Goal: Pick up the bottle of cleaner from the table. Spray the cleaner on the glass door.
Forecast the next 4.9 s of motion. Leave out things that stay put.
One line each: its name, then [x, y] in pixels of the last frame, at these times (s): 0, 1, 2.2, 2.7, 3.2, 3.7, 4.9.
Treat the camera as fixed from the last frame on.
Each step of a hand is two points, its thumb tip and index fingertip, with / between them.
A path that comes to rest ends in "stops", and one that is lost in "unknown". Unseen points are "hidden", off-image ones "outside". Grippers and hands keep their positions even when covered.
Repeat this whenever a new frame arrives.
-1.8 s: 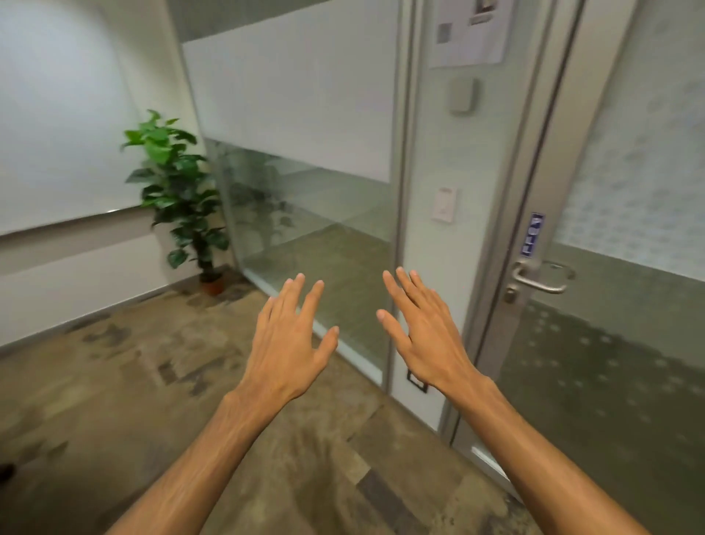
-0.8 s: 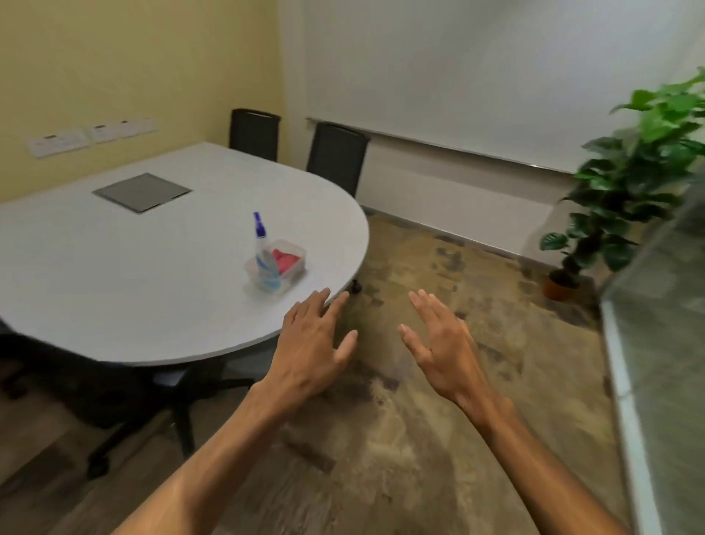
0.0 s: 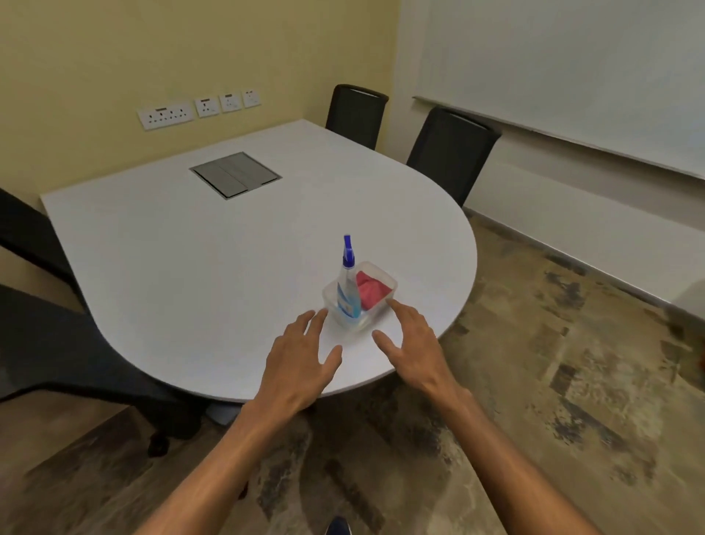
spray bottle of cleaner with blue nozzle: [349, 287] [348, 281] [374, 263] [454, 347] outside hidden hidden
left hand: [344, 342]/[323, 304] [335, 280]/[314, 261] [349, 250]/[348, 231] [422, 311]/[433, 281] outside unknown
right hand: [371, 329]/[390, 297] [334, 268]/[349, 254] [365, 224]/[380, 212] [462, 297]/[470, 300] outside unknown

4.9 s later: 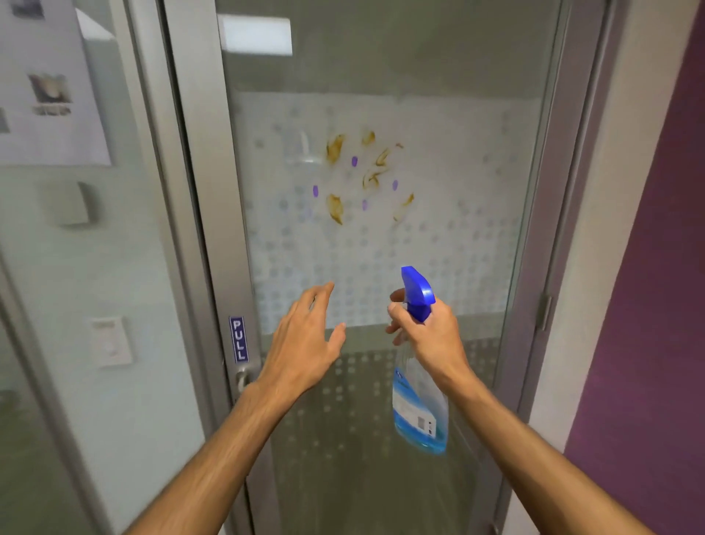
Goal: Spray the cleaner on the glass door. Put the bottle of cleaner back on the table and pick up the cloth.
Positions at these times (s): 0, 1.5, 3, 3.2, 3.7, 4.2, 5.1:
spray bottle of cleaner with blue nozzle: [419, 370] [352, 226] [434, 233] [433, 274] [412, 283] [353, 341] outside
left hand: [343, 317]/[328, 275] [310, 204]/[289, 156] [347, 210]/[334, 163] [355, 216]/[345, 169] [353, 242]/[339, 196] [306, 335]/[285, 286] unknown
right hand: [393, 300]/[395, 300] [331, 172]/[336, 175] [425, 186]/[425, 190] [415, 227]/[416, 230] [390, 243]/[394, 242] [338, 306]/[354, 320] unknown

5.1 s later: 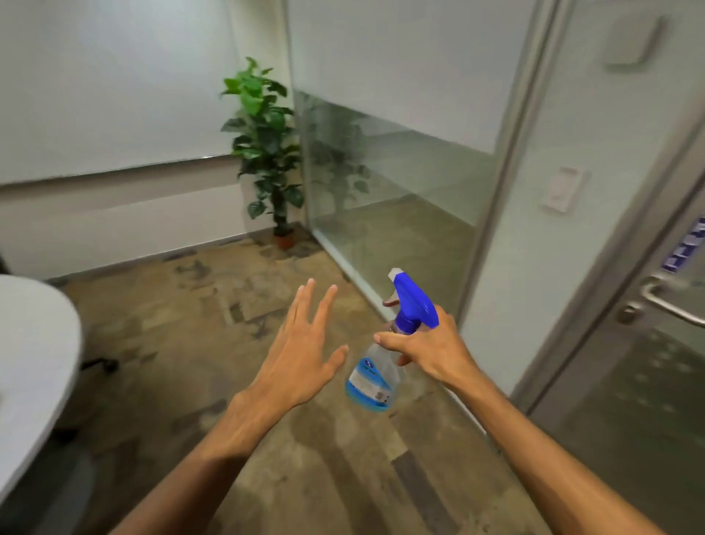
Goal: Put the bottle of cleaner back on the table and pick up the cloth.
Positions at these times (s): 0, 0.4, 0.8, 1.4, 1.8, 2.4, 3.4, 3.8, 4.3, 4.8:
spray bottle of cleaner with blue nozzle: [388, 349] [224, 362] [100, 363] outside outside outside outside stops
left hand: [349, 345]/[330, 281] [178, 375]/[138, 321] [52, 386]/outside outside outside outside outside outside outside outside
right hand: [376, 337]/[384, 313] [205, 357]/[203, 327] [69, 361]/[66, 335] outside outside outside outside outside outside outside

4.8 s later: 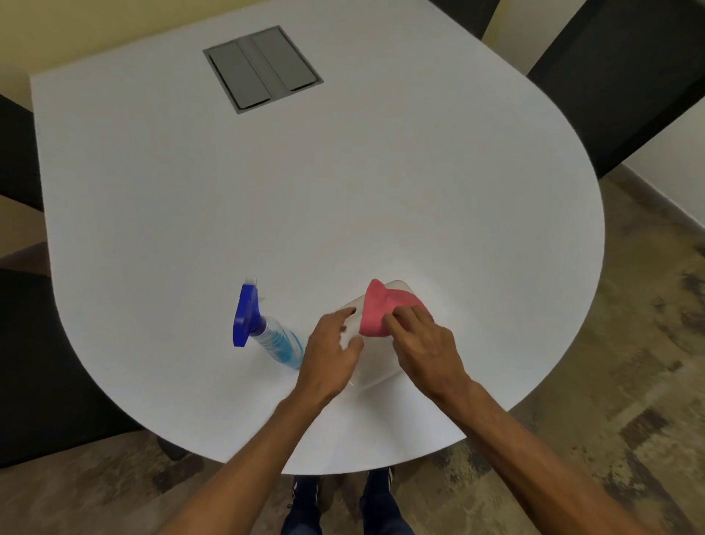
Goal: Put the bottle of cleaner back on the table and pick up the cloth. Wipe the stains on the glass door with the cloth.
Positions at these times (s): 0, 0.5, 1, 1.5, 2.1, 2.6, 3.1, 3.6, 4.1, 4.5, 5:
pink cleaning cloth: [389, 308] [404, 337] [405, 391] [484, 508] outside hidden hidden hidden hidden hidden hidden
left hand: [362, 334]/[349, 302] [396, 337]/[386, 323] [410, 384]/[404, 355] outside/[462, 455] unknown
right hand: [410, 340]/[396, 326] [407, 377]/[409, 353] [425, 388]/[435, 361] outside unknown

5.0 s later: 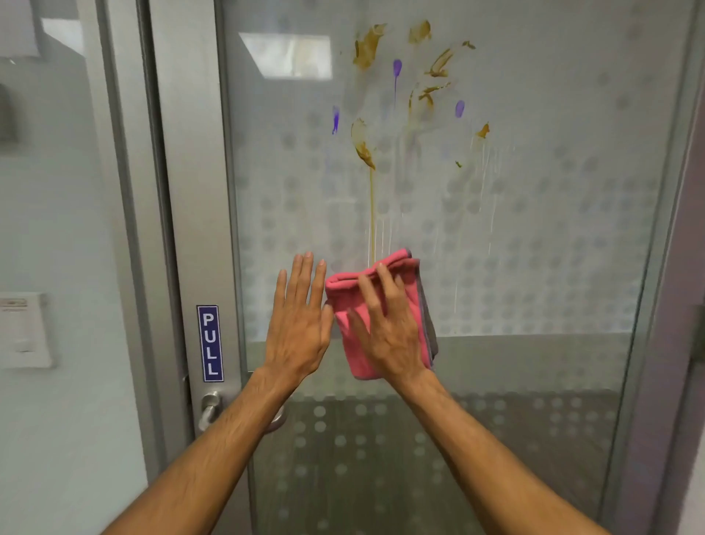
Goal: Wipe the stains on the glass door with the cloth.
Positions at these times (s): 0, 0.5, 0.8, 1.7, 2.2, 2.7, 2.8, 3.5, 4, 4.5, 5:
pink cleaning cloth: [379, 315] [436, 282] [524, 292] [432, 216] [456, 237] [351, 138] [346, 85] [370, 169] outside [423, 142] [471, 6]
left hand: [325, 302]/[318, 260] [347, 299]/[335, 260] [350, 289]/[336, 249] [339, 251]/[326, 210] [335, 222]/[317, 177] [291, 130]/[279, 81] [288, 116]/[280, 65] [303, 119]/[286, 66] [321, 88]/[298, 36] [347, 105]/[333, 53] [380, 101]/[370, 49]
right hand: [355, 306]/[364, 273] [424, 293]/[424, 261] [496, 285]/[520, 269] [413, 228]/[422, 192] [432, 253]/[457, 219] [325, 151]/[324, 105] [319, 105]/[319, 56] [358, 187]/[352, 144] outside [394, 163]/[406, 120] [453, 24]/outside

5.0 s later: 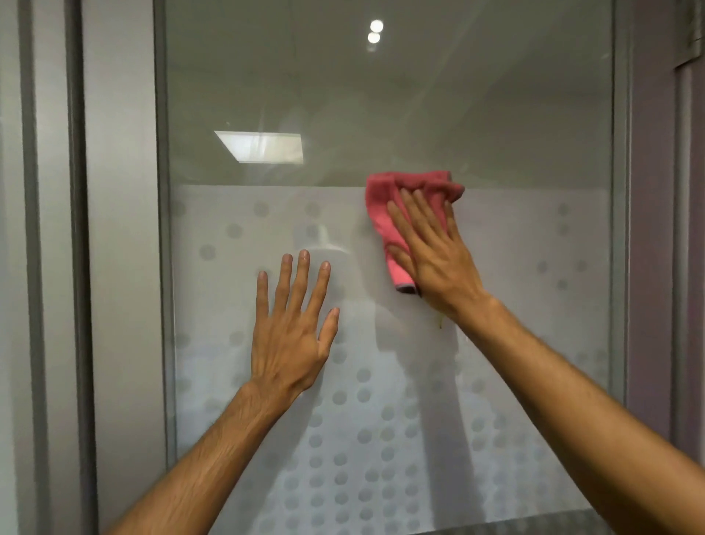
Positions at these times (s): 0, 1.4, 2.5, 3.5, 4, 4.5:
pink cleaning cloth: [413, 226] [429, 320] [498, 334] [459, 355] [503, 212] [412, 357]
left hand: [330, 310]/[318, 264] [355, 334]/[339, 288] [430, 322]/[415, 282] [411, 318]/[406, 278] [396, 313]/[376, 267] [361, 317]/[346, 269]
right hand: [398, 240]/[402, 201] [421, 342]/[413, 309] [486, 359]/[484, 323] [464, 380]/[453, 353] [489, 229]/[491, 191] [416, 374]/[397, 349]

